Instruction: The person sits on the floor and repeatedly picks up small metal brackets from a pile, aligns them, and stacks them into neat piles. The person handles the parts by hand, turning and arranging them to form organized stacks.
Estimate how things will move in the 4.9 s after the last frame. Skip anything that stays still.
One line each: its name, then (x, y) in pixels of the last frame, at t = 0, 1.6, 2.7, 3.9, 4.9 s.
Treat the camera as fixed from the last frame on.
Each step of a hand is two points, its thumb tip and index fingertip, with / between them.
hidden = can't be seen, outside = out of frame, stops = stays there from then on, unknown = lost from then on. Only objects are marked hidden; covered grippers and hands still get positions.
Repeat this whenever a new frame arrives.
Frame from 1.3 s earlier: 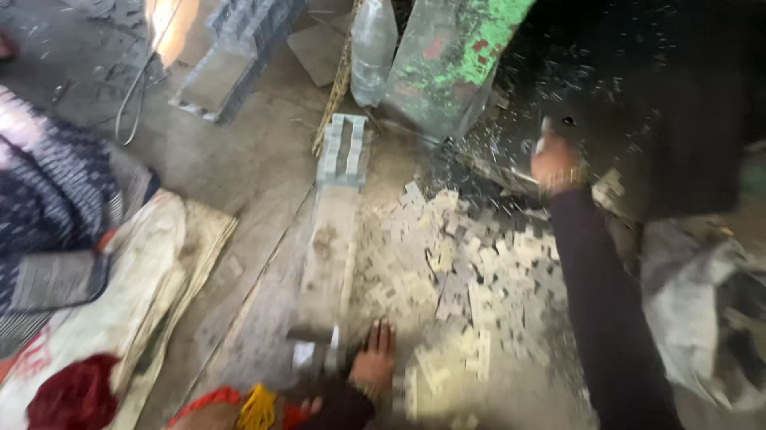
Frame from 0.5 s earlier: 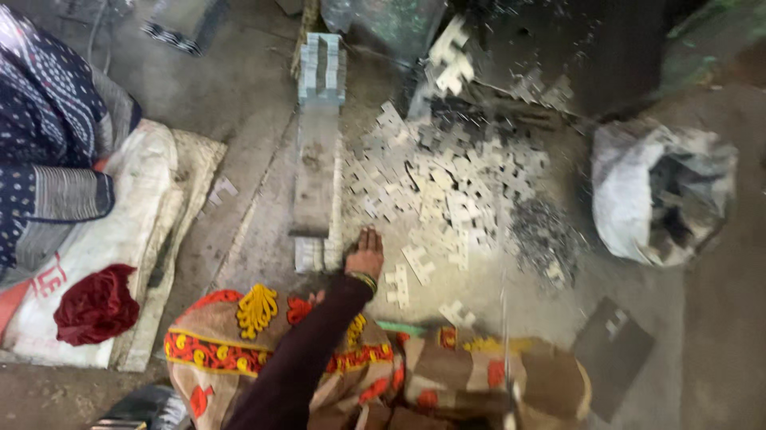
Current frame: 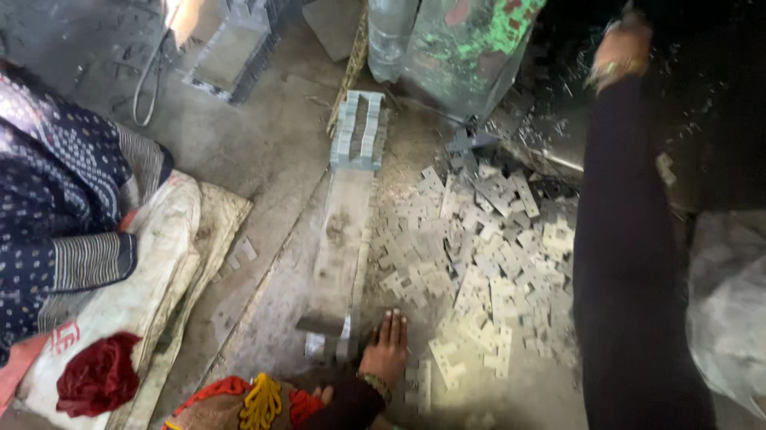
long thin metal rod: (630, 10) (624, 127) outside hidden hidden
left hand: (401, 347)/(400, 319) (393, 347)/(402, 319) (396, 345)/(397, 322) outside (423, 377)/(423, 361)
right hand: (591, 90)/(609, 62) (606, 220)/(629, 201) outside (559, 354)/(559, 352) (506, 420)/(514, 393)

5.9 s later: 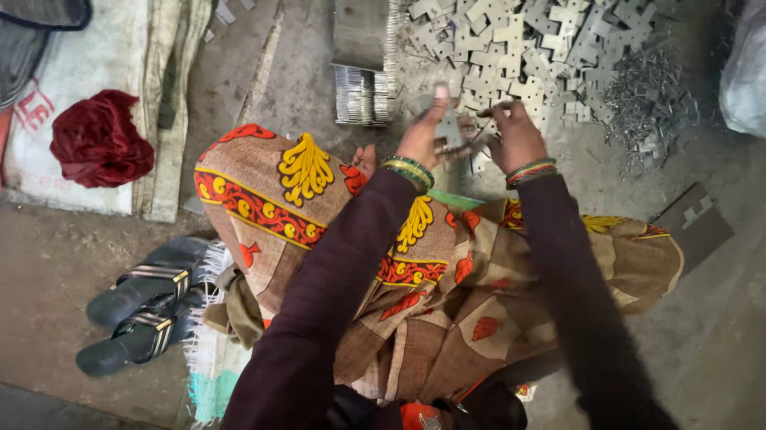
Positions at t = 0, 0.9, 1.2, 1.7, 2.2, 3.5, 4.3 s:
left hand: (440, 102)/(446, 109) (446, 95)/(455, 99) (432, 78)/(466, 99) (429, 80)/(460, 105) (441, 84)/(449, 115) (448, 90)/(462, 122) (464, 108)/(473, 119)
right hand: (492, 140)/(490, 119) (501, 93)/(497, 84) (481, 126)/(523, 102) (481, 144)/(507, 133) (508, 114)/(514, 109) (518, 108)/(526, 100) (596, 117)/(615, 97)

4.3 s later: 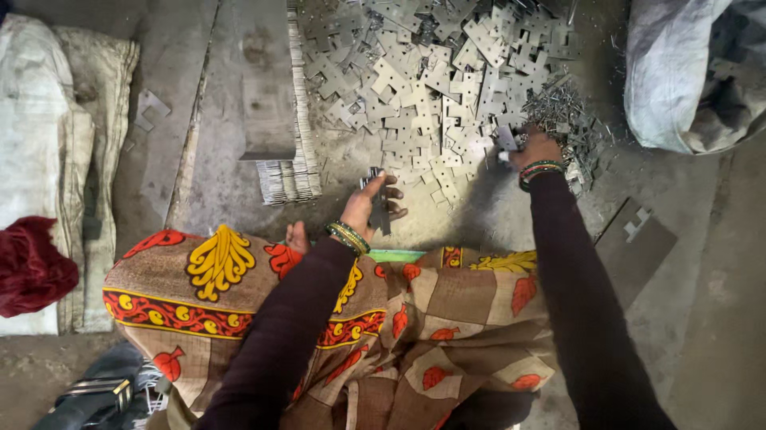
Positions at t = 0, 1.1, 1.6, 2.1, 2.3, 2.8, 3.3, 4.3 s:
stack of notched metal brackets: (379, 201) (373, 195) (380, 198) (370, 184) (363, 183) (353, 178) (345, 165) (337, 161)
left hand: (381, 173)/(393, 180) (374, 164)/(387, 173) (373, 162)/(397, 170) (353, 156)/(375, 162) (348, 155)/(371, 160) (328, 153)/(360, 152) (313, 151)/(348, 142) (307, 144)/(339, 138)
right hand: (513, 151)/(525, 130) (489, 94)/(505, 85) (452, 103)/(479, 79) (419, 118)/(441, 93) (420, 109)/(440, 97) (393, 145)/(411, 112) (398, 114)/(404, 80) (375, 104)/(363, 94)

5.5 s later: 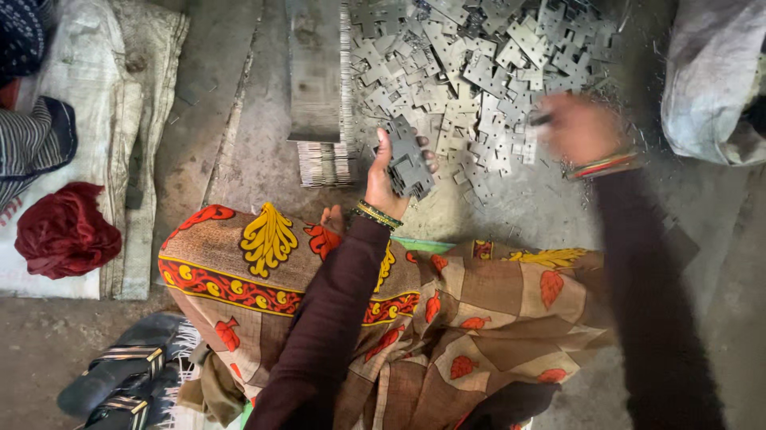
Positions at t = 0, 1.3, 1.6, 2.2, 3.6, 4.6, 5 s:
stack of notched metal brackets: (406, 158) (414, 163) (420, 169) (420, 162) (426, 176) (422, 164) (399, 154)
left hand: (376, 133)/(415, 133) (410, 137)/(426, 144) (411, 137)/(433, 142) (411, 140)/(433, 143) (417, 143)/(443, 150) (429, 153)/(435, 150) (413, 152)/(403, 134)
right hand: (556, 133)/(552, 112) (493, 138)/(504, 133) (463, 137)/(453, 118) (482, 137)/(479, 119) (491, 197)/(504, 169) (495, 160)/(499, 146) (479, 157)/(469, 138)

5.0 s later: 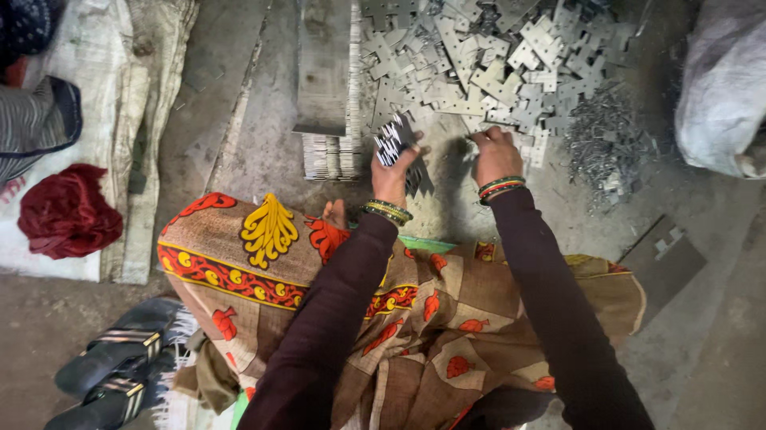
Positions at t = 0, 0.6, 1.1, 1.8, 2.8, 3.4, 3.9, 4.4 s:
stack of notched metal brackets: (401, 152) (405, 156) (424, 160) (431, 168) (433, 166) (434, 171) (439, 172) (425, 157)
left hand: (415, 150)/(405, 131) (405, 137)/(411, 131) (420, 139)/(433, 139) (428, 158)/(437, 149) (426, 149)/(438, 140) (426, 150)/(434, 147) (420, 142)/(456, 146) (420, 145)/(431, 137)
right hand: (483, 156)/(473, 135) (571, 144)/(575, 139) (505, 164)/(531, 158) (577, 95)/(574, 84) (510, 150)/(513, 129) (498, 163)/(497, 158) (529, 117)/(531, 118) (485, 115)/(495, 106)

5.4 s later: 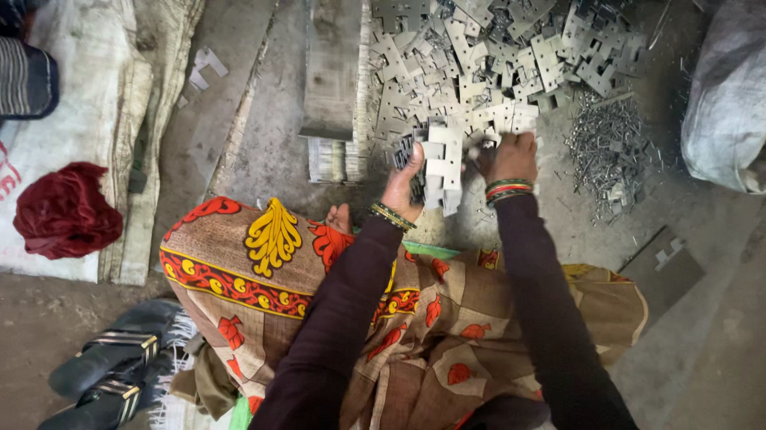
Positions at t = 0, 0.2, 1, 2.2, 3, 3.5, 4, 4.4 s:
notched metal bracket: hidden hidden hidden hidden hidden hidden (499, 132) (477, 152)
left hand: (412, 147)/(433, 144) (399, 142)/(437, 139) (434, 151)/(448, 143) (413, 153)/(442, 148) (426, 151)/(439, 150) (417, 151)/(436, 149) (419, 151)/(437, 146) (429, 153)/(445, 152)
right hand: (477, 158)/(507, 138) (486, 167)/(500, 159) (535, 174)/(545, 169) (527, 137)/(540, 134) (505, 123)/(517, 115) (514, 148)/(514, 115) (513, 140)/(524, 132) (476, 167)/(488, 123)

